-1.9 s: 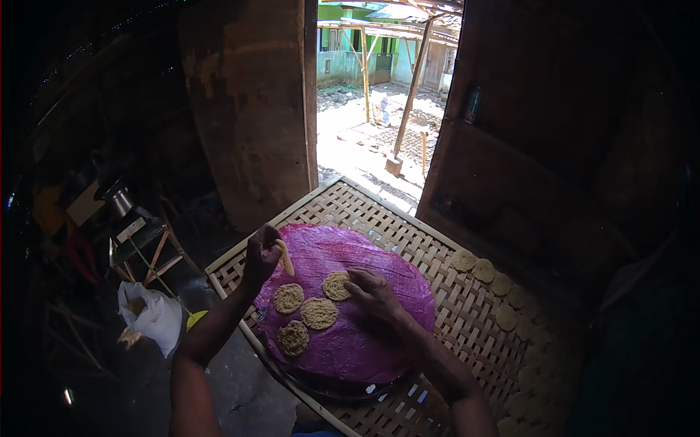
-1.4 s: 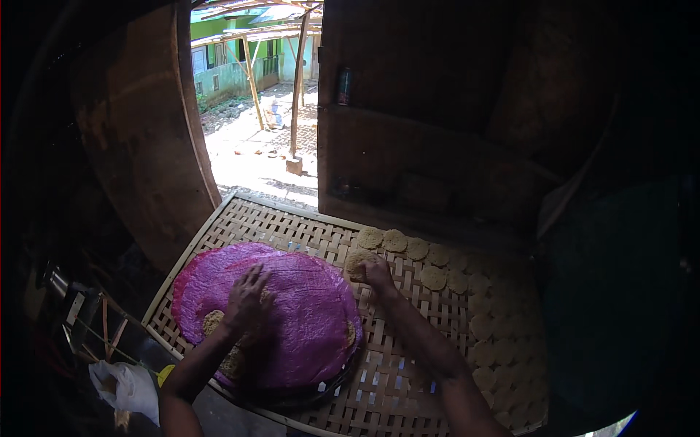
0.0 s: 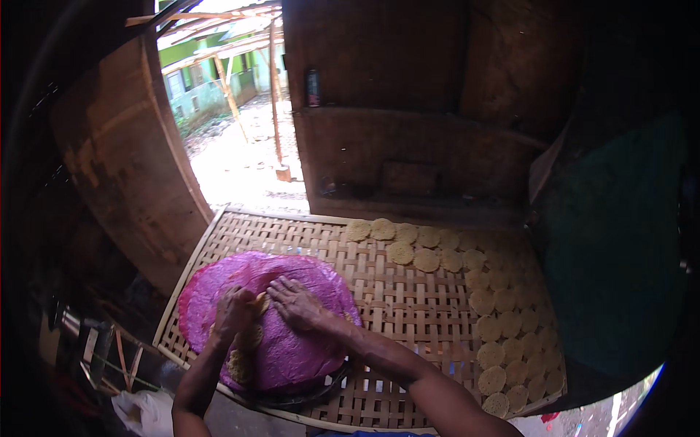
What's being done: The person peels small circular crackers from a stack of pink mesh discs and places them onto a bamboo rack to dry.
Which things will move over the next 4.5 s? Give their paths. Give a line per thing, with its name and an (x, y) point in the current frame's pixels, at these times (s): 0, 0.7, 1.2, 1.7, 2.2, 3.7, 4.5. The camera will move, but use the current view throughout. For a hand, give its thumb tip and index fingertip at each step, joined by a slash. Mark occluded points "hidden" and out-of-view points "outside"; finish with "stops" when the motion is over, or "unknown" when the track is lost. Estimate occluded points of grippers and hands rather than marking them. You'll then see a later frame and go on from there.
round cracker: (260, 303) (248, 287) (359, 269) (379, 250) (371, 251) stops
round cracker: (249, 335) (249, 335) (249, 335) (251, 336) (247, 340) (355, 245) (349, 248)
round cracker: (217, 332) (217, 332) (217, 332) (217, 332) hidden hidden (182, 322)
left hand: (257, 303)/(249, 304) (251, 296)/(248, 289) (258, 336)/(263, 320) (260, 344)/(264, 327) (256, 344)/(250, 337) (232, 347)/(234, 332) (180, 321)/(179, 314)
right hand: (274, 308)/(269, 289) (279, 289)/(281, 295) (361, 266)/(362, 259) (390, 247)/(398, 235) (270, 327)/(269, 303) (356, 246)/(370, 233) (274, 319)/(276, 300)

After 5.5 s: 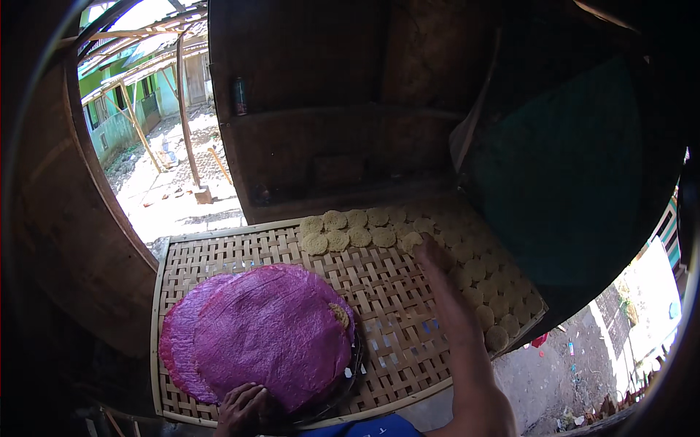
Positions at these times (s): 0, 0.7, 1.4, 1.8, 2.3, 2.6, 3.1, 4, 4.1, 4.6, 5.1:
round cracker: hidden hidden (266, 334) (372, 261) (393, 253) stops
pink mesh disc: (273, 336) (273, 336) (273, 336) (273, 336) (277, 342) (216, 342) (203, 357) stops
round cracker: hidden hidden hidden hidden hidden hidden (294, 346) (342, 294) (356, 280) (370, 255) (370, 256)
round cracker: hidden hidden hidden hidden hidden (288, 312) (288, 312) (288, 312) (288, 312) (290, 312) (347, 296)
left hand: (260, 409)/(263, 393) (257, 410)/(260, 402) (260, 359)/(260, 345) (213, 331)/(195, 313) (203, 325)/(200, 318) (148, 334)/(146, 331) (151, 357)/(139, 346) (283, 325)/(274, 309) (286, 321)/(277, 306) (284, 311)/(280, 296) (351, 303)/(345, 282)
right hand: (415, 249)/(424, 234) (295, 347)/(283, 322) (298, 326)/(288, 324) (374, 258)/(374, 254) (396, 252)/(405, 241) (354, 292)/(358, 282) (297, 364)/(295, 342) (354, 286)/(350, 285) (365, 274)/(362, 271) (374, 254)/(378, 241) (349, 271)/(336, 286)

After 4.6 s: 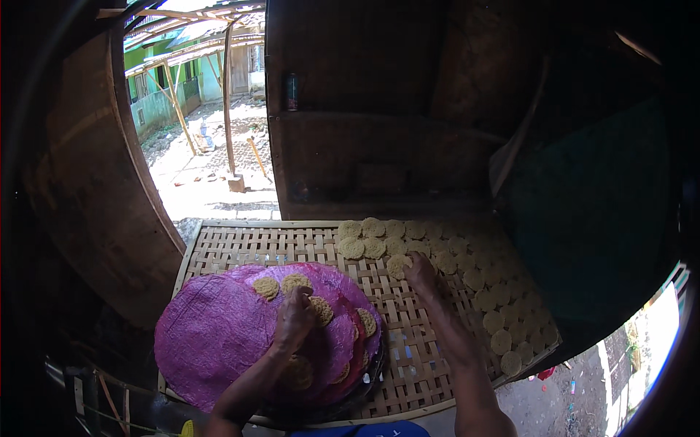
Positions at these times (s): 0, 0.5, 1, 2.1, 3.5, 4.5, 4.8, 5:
round cracker: (317, 311) (375, 303) (375, 269) stops
round cracker: (295, 285) (295, 285) (298, 286) (448, 279) (457, 281) stops
round cracker: (266, 288) (266, 288) (266, 288) (265, 288) (431, 285) stops
round cracker: (288, 337) (288, 337) (288, 337) (288, 337) (292, 339) (375, 316) (400, 287) (405, 287)
left hand: (311, 310)/(309, 294) (379, 310)/(377, 289) (299, 286)/(293, 279) (270, 291)/(263, 285) (289, 347)/(297, 330) (350, 370)/(358, 340) (296, 387)/(304, 365) (295, 384)/(303, 362)
right hand: (404, 266)/(410, 253) (379, 279)/(364, 292) (377, 267)/(380, 257) (448, 282)/(455, 273) (432, 284)/(437, 274) (384, 311)/(378, 309) (402, 288)/(407, 280) (407, 288)/(415, 278)

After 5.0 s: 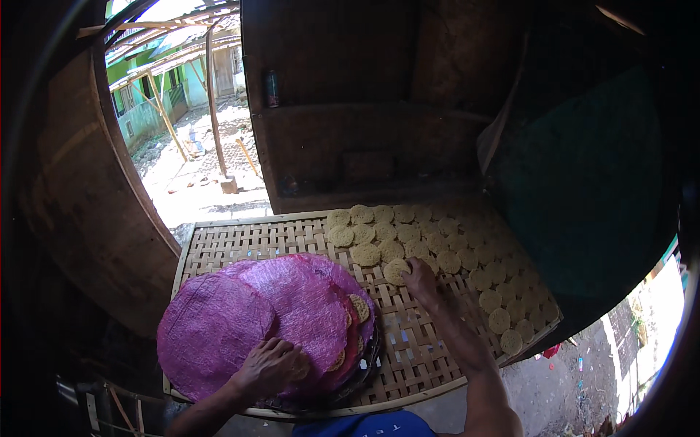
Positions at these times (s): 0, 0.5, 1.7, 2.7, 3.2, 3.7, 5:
pink mesh disc: (215, 334) (215, 334) (215, 334) (228, 340) (222, 334) (200, 337) (207, 331)
pink mesh disc: (291, 321) (291, 321) (291, 321) (308, 320) (314, 317) (306, 320) (306, 320)
round cracker: (295, 366) (295, 366) (371, 278) stops
round cracker: (261, 363) (261, 363) (261, 363) (292, 356) (308, 352) (301, 353) (457, 279)
left hand: (293, 376)/(299, 353) (302, 382)/(293, 371) (268, 374)/(247, 350) (254, 373)/(234, 352) (247, 386)/(238, 359) (228, 376)/(225, 359) (276, 345)/(269, 335)
right hand: (400, 273)/(406, 262) (377, 306)/(380, 305) (335, 333)/(344, 318) (362, 298)/(359, 284) (379, 303)/(377, 295) (301, 366)/(300, 345) (461, 280)/(467, 273)

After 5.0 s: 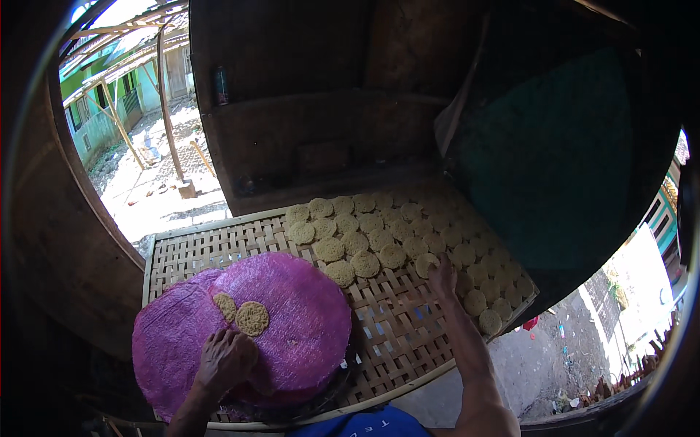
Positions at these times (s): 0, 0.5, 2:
round cracker: (252, 318) (252, 318) (284, 329)
round cracker: hidden (251, 357) (405, 275)
left hand: (253, 354)/(244, 344) (262, 358)/(248, 351) (289, 340)/(281, 334)
right hand: (432, 265)/(437, 257) (409, 279)/(415, 266) (332, 331)/(332, 327)

